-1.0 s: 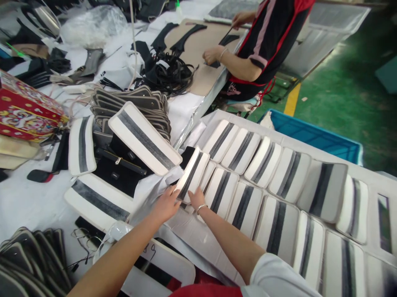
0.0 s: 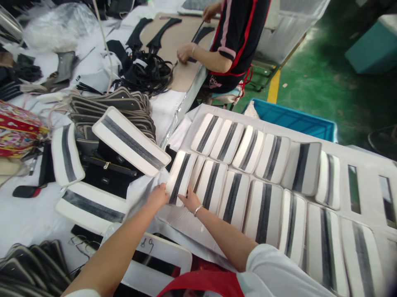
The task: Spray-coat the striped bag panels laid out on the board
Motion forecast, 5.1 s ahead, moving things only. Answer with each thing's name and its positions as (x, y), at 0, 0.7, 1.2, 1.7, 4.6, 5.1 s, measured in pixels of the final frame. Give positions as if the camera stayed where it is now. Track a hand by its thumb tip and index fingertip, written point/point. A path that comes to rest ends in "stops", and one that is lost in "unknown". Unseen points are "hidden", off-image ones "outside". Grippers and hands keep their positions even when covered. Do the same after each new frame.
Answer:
white striped bag panel with black flap: (179, 177) (183, 175) (180, 200) (184, 213) (169, 219) (170, 217)
white cloth sheet: (144, 188) (145, 183) (144, 185) (152, 181) (154, 179) (154, 179)
left hand: (166, 194)/(165, 190) (163, 179)/(157, 168) (157, 181)/(155, 171) (152, 197)/(155, 179) (152, 200)/(153, 195) (151, 210)/(153, 206)
right hand: (179, 196)/(184, 185) (182, 196)/(184, 185) (192, 219)/(187, 213) (202, 229)/(198, 227) (184, 224)/(183, 212) (179, 218)/(181, 211)

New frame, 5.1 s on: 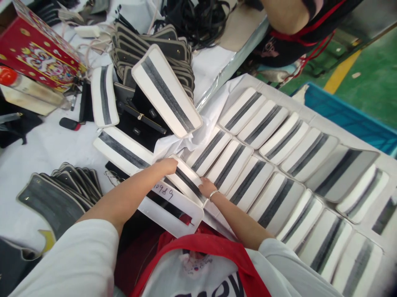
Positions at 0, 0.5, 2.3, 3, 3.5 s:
white striped bag panel with black flap: (188, 181) (185, 181) hidden outside hidden
left hand: (174, 169)/(175, 167) (169, 165)/(172, 160) unknown

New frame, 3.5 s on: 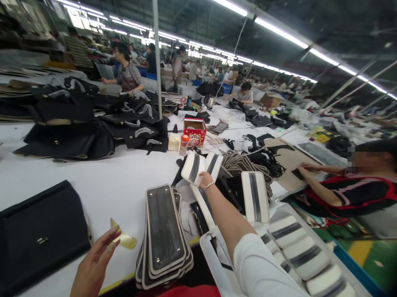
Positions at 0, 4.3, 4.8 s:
white striped bag panel with black logo flap: (207, 205) (210, 203) (218, 201)
left hand: (116, 241)/(116, 229) (208, 197)/(200, 196) (215, 196)/(213, 192)

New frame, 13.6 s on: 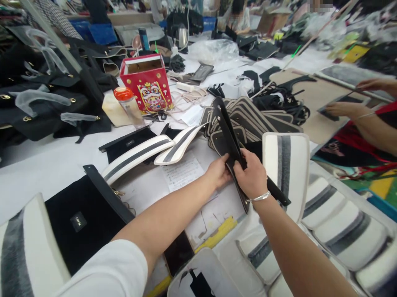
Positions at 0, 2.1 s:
white striped bag panel with black zipper flap: (281, 173) (266, 172)
left hand: (231, 156)/(237, 160) (147, 105)/(148, 103)
right hand: (238, 163)/(240, 150) (207, 188)/(208, 172)

